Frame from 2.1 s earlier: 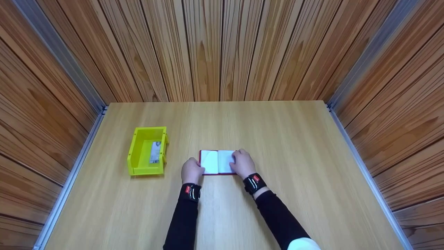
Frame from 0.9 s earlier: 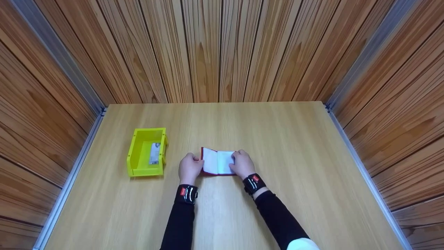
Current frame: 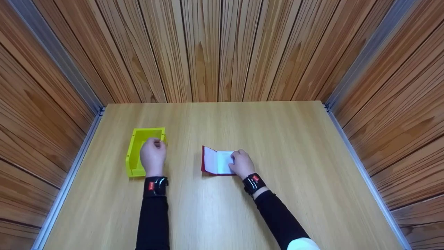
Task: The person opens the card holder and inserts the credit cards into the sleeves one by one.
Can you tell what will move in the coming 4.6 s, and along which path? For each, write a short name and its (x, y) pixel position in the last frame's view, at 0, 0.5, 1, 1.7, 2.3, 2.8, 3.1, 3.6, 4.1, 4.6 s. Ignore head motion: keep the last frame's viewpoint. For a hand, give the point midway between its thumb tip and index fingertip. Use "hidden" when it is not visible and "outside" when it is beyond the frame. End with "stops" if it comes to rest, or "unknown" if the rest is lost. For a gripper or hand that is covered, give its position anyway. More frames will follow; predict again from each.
left hand: (164, 142) (153, 147) (153, 152) (155, 156) (154, 154) (154, 154) (155, 153) (153, 153) (153, 152) (146, 144)

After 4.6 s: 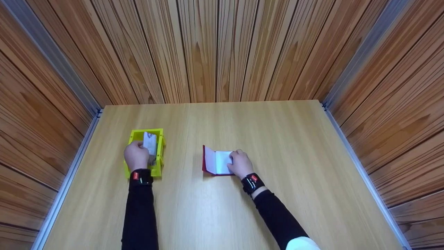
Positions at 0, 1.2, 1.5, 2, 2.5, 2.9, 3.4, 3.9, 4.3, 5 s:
white credit card: (150, 144) (176, 129) (187, 130) (205, 134) (217, 141) (219, 143) (222, 144) (231, 143) (231, 145) (230, 146)
left hand: (145, 145) (171, 133) (182, 134) (201, 139) (212, 145) (215, 148) (218, 148) (218, 152) (217, 155) (210, 159)
right hand: (233, 161) (232, 161) (233, 156) (235, 141) (232, 138) (231, 141) (233, 142) (241, 143) stops

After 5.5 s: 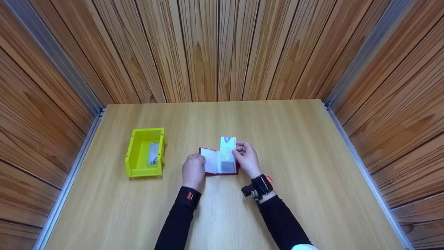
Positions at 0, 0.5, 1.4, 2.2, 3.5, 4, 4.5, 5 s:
white credit card: (228, 149) (223, 152) (222, 159) (221, 161) (219, 160) (214, 162) (209, 163) (208, 163)
right hand: (238, 148) (233, 151) (231, 157) (229, 159) (226, 158) (223, 160) (219, 160) (218, 161)

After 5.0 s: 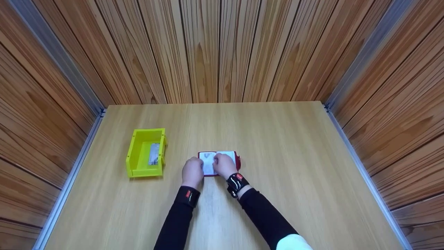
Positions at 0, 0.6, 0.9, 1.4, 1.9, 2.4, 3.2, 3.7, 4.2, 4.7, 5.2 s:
left hand: (203, 169) (202, 169) (203, 169) (203, 169) (203, 170) (204, 168) (205, 157) (195, 145) (177, 138) (161, 137) (154, 144)
right hand: (218, 162) (228, 154) (234, 154) (238, 157) stops

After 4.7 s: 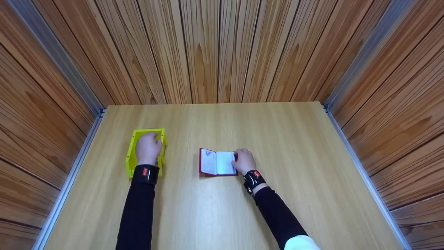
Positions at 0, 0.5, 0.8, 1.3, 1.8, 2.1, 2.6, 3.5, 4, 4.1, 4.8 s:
left hand: (161, 137) (154, 145) (152, 151) (153, 156) stops

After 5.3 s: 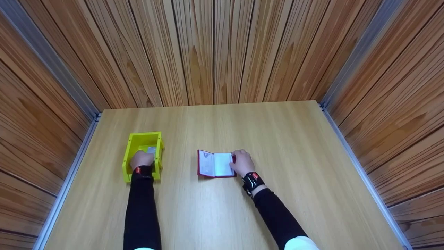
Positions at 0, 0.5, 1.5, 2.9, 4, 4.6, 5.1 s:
white credit card: (151, 151) (151, 151) (151, 151) (148, 134) (190, 139) (209, 148) (217, 152)
left hand: (152, 159) (151, 158) (153, 154) (147, 137) (188, 142) (207, 151) (215, 155)
right hand: (235, 160) (235, 160) (235, 160) (235, 160) (236, 159) (232, 147) (227, 150)

